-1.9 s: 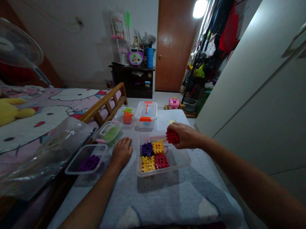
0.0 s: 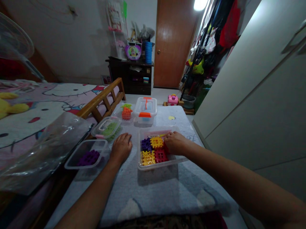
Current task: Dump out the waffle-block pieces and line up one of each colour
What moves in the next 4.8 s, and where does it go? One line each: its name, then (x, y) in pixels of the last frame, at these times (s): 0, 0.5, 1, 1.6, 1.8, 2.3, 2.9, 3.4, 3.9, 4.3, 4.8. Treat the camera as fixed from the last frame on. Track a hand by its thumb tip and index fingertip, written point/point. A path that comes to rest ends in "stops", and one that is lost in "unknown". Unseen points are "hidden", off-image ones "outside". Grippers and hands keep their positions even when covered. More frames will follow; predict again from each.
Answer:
large clear plastic tub: (162, 149) (162, 149) (161, 148) (170, 131) (172, 130) (174, 127) (174, 128) (173, 123) stops
left hand: (130, 141)/(132, 136) (130, 142)/(133, 137) (143, 158)/(145, 146) (154, 139)/(157, 131) (157, 135)/(160, 128) (160, 130)/(163, 122) (160, 141)/(161, 133) (158, 135)/(160, 130) (154, 140)/(157, 135) stops
right hand: (167, 148)/(166, 143) (187, 139)/(185, 138) (184, 153)/(179, 145) (191, 132)/(187, 129) (192, 131)/(188, 129) (195, 128)/(189, 127) (189, 140)/(187, 137) (185, 136)/(183, 128) (188, 138)/(186, 135) stops

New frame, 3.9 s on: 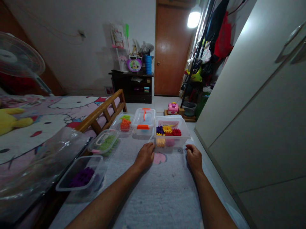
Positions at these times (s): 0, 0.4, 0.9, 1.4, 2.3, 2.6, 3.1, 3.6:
large clear plastic tub: (171, 133) (171, 133) (171, 133) (171, 133) (177, 140) (171, 146) stops
left hand: (152, 153)/(156, 147) (152, 154)/(156, 148) (151, 153)/(156, 149) (151, 152)/(153, 138) (185, 158)/(183, 160) (189, 163)/(187, 166) (192, 171)/(190, 173) (153, 144)/(150, 135)
right hand: (188, 150)/(186, 146) (187, 149)/(184, 147) (187, 150)/(184, 147) (186, 149)/(183, 148) (191, 152)/(182, 151) (189, 155)/(182, 155) (188, 159)/(182, 158) unknown

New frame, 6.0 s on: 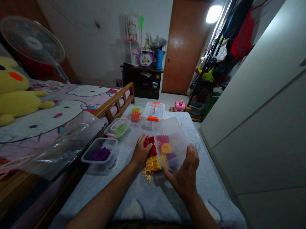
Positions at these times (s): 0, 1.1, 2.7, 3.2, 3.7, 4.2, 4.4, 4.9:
large clear plastic tub: (171, 144) (190, 120) (187, 109) stops
clear box with orange latches: (154, 116) (154, 116) (154, 116) (154, 116) (154, 116) (153, 116) (155, 121) (157, 128)
clear lid with orange handle: (154, 110) (154, 110) (154, 110) (154, 110) (154, 110) (154, 110) (156, 114) (157, 122)
right hand: (166, 164)/(188, 147) (198, 124)/(200, 127) (192, 113)/(194, 114) (191, 111)/(194, 113) (173, 117)/(173, 116) (158, 116)/(162, 115) (158, 123)/(161, 123) (171, 115)/(170, 120)

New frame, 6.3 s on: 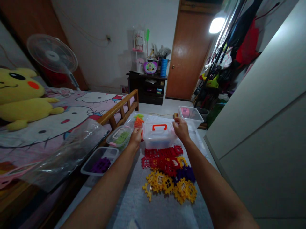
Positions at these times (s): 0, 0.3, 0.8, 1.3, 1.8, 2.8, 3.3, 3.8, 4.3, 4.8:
clear box with orange latches: (159, 137) (160, 138) (159, 135) (160, 136) (157, 134) (157, 132) (155, 136) (157, 145) (165, 149) (163, 140)
clear lid with orange handle: (159, 130) (160, 129) (184, 126) (196, 145) (193, 142) (194, 145) stops
left hand: (143, 129)/(143, 129) (145, 129)/(144, 128) (148, 130)/(146, 129) (147, 134)/(145, 132) (144, 136)/(142, 132) (145, 136)/(141, 130) (145, 142)/(138, 132) (144, 155)/(140, 146) (143, 163)/(146, 158) (143, 148)/(143, 143)
right hand: (172, 124)/(171, 121) (162, 128)/(160, 129) (189, 125)/(186, 124) (201, 144)/(198, 143) (195, 142)/(195, 140) (148, 167)/(155, 150) (164, 165)/(166, 156) (168, 161)/(170, 156) (172, 160)/(174, 156) (175, 165)/(174, 155)

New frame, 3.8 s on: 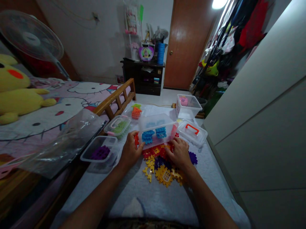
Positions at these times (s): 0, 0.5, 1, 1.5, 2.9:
clear box with orange latches: (156, 132) (163, 136) (162, 127) (155, 117) (162, 113)
left hand: (143, 142)/(139, 133) (143, 149)/(145, 144) (142, 136)/(141, 130) (139, 127)/(135, 121) (154, 112)/(152, 113)
right hand: (166, 147)/(168, 143) (171, 146)/(172, 142) (173, 150)/(173, 141) (153, 158)/(153, 144) (196, 130)/(194, 131)

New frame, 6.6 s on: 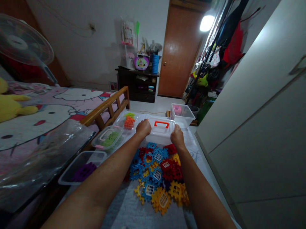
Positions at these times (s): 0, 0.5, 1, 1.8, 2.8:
clear box with orange latches: (160, 135) (160, 134) (158, 134) (162, 117) (164, 115)
clear lid with orange handle: (161, 127) (161, 126) (159, 126) (162, 110) (164, 110)
left hand: (146, 125)/(146, 123) (147, 124)/(147, 123) (147, 127)/(143, 124) (158, 118)/(153, 114) (159, 115)/(157, 113)
right hand: (175, 131)/(172, 125) (173, 129)/(174, 125) (173, 130)/(173, 130) (162, 118)/(164, 120) (164, 121)/(166, 118)

